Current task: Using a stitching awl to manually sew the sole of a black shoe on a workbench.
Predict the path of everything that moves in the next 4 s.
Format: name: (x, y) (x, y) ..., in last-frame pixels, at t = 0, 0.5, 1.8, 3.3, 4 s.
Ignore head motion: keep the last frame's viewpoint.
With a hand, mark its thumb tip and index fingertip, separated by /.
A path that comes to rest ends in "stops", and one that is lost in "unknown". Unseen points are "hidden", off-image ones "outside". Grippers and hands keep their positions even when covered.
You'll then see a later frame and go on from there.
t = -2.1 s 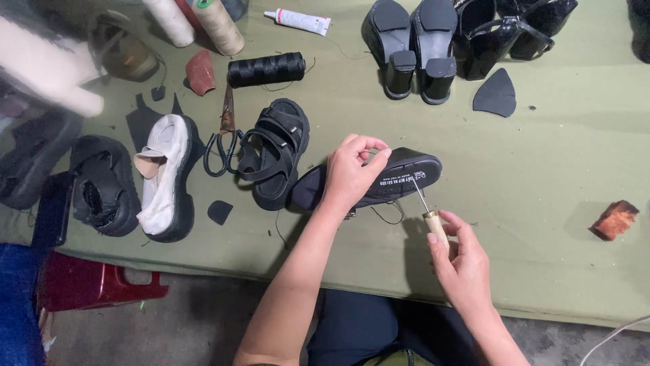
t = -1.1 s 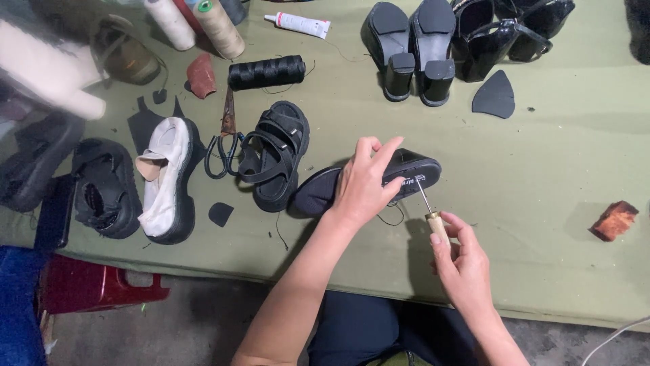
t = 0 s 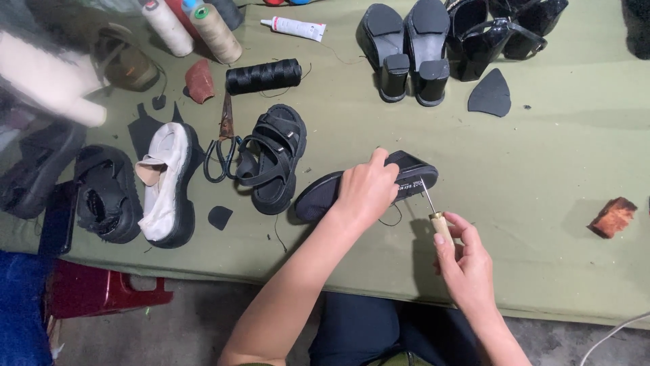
black wedge shoe with printed insole: (376, 186) (377, 191) (374, 208) (376, 182) (375, 186)
wooden-handled stitching awl: (440, 224) (449, 225) (449, 258) (416, 207) (416, 210)
left hand: (393, 185)/(381, 184) (374, 190)/(384, 209) (392, 216)/(398, 220) (383, 160)/(387, 152) (386, 165)/(390, 158)
right hand: (439, 239)/(444, 216) (448, 239)/(453, 218) (450, 278)/(456, 253) (426, 215)/(418, 191) (424, 219)/(416, 197)

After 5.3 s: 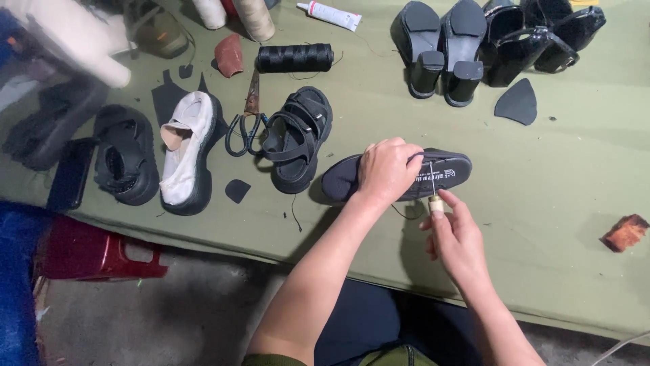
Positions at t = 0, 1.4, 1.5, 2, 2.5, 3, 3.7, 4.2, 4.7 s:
black wedge shoe with printed insole: (400, 175) (410, 176) (413, 176) (412, 171) (413, 171) (405, 170) stops
wooden-handled stitching awl: (436, 204) (444, 219) (446, 223) (452, 228) (451, 229) (448, 209) (436, 189) (437, 198) (432, 205)
left hand: (419, 157)/(421, 152) (420, 168)/(429, 178) (427, 172)/(433, 181) (433, 176)/(438, 178) (433, 180)/(440, 181) (423, 164)/(428, 160) (408, 147)/(411, 136) (411, 139)/(416, 137) (409, 138)/(419, 145)
right hand: (439, 212)/(439, 193) (441, 223)/(438, 208) (443, 226)/(440, 211) (448, 235)/(447, 217) (445, 236)/(447, 218) (446, 212)/(443, 197) (437, 193)/(432, 172) (439, 201)/(434, 179) (434, 207)/(430, 188)

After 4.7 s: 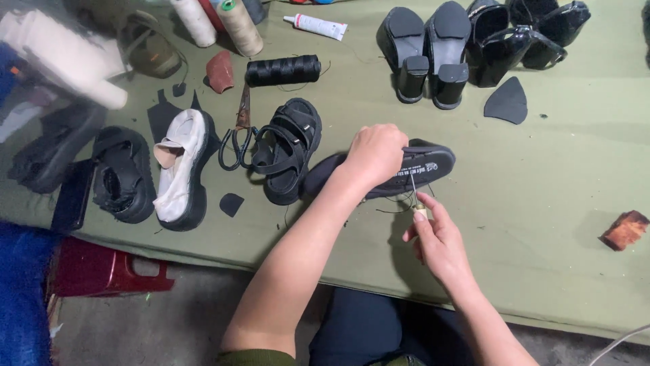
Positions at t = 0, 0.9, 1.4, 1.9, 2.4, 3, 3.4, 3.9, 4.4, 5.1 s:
black wedge shoe with printed insole: (390, 175) (377, 175) (375, 176) (376, 175) (375, 174) (375, 180) (373, 184) (370, 186) (373, 183) (372, 172)
wooden-handled stitching awl: (419, 211) (415, 206) (413, 202) (414, 201) (416, 202) (419, 224) (421, 234) (420, 242) (420, 237) (410, 192)
left hand: (393, 145)/(405, 151) (393, 153)/(394, 163) (391, 152)/(393, 164) (392, 153)/(393, 163) (391, 160)/(398, 160) (395, 176)/(396, 186) (391, 185)/(394, 191) (388, 195)/(395, 198) (389, 189)/(395, 188) (388, 156)/(393, 153)
right hand: (421, 214)/(417, 195) (416, 207)/(413, 187) (413, 204)/(411, 184) (414, 201)/(412, 182) (419, 201)/(414, 184) (414, 228)/(416, 210) (414, 241)/(420, 222) (415, 250)/(420, 232) (414, 245)/(419, 226) (411, 195)/(410, 180)

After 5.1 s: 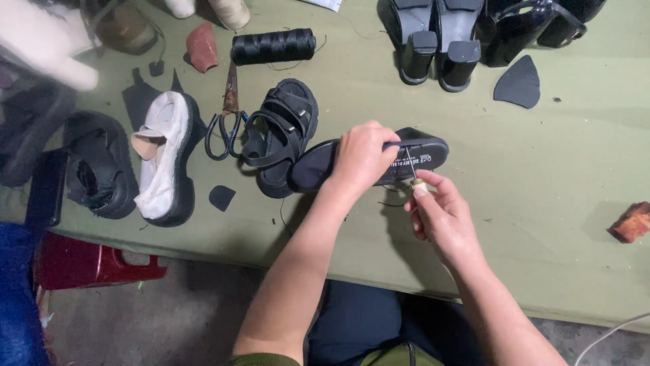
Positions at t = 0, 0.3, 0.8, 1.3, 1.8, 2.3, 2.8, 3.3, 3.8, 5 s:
wooden-handled stitching awl: (418, 186) (415, 180) (412, 173) (414, 176) (413, 176) (415, 179) (419, 174) (417, 177) (420, 179) (415, 177)
right hand: (420, 190)/(418, 173) (415, 186)/(412, 166) (412, 192)/(411, 164) (416, 176)/(411, 160) (411, 177)/(410, 161) (415, 186)/(413, 161) (419, 191)/(414, 166) (421, 179)/(413, 159) (425, 180)/(414, 162) (418, 176)/(410, 161)

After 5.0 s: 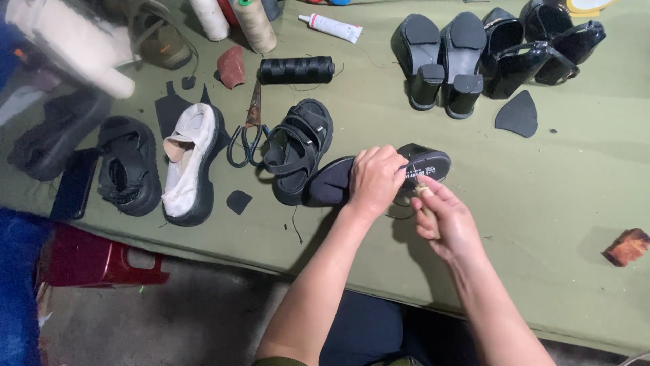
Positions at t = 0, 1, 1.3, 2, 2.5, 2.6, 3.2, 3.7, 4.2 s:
wooden-handled stitching awl: (422, 192) (424, 202) stops
left hand: (404, 169)/(404, 166) (408, 176)/(410, 175) (417, 184)/(415, 162) (393, 160)/(393, 169) (396, 156)/(403, 165) (396, 156)/(400, 168) (391, 149)/(395, 160) (389, 153)/(393, 161) (414, 155)/(413, 153)
right hand: (426, 191)/(419, 177) (424, 204)/(420, 194) (423, 209)/(425, 195) stops

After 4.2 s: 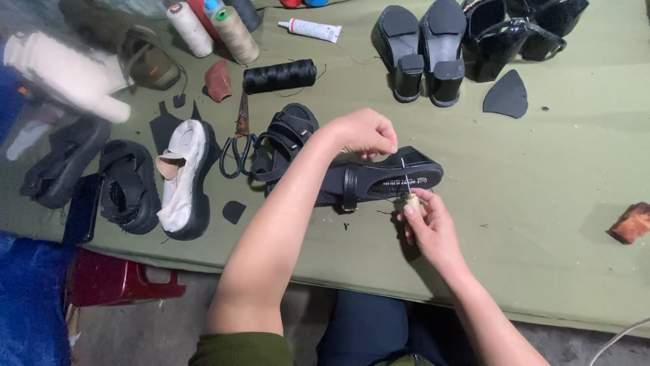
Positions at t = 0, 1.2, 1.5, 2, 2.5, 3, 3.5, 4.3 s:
left hand: (391, 152)/(391, 150) (398, 146)/(402, 151) (387, 157)/(391, 160) (405, 150)/(410, 150) (404, 156)/(405, 153) (389, 161)/(394, 161) (392, 179)/(388, 168) (394, 170)/(387, 177)

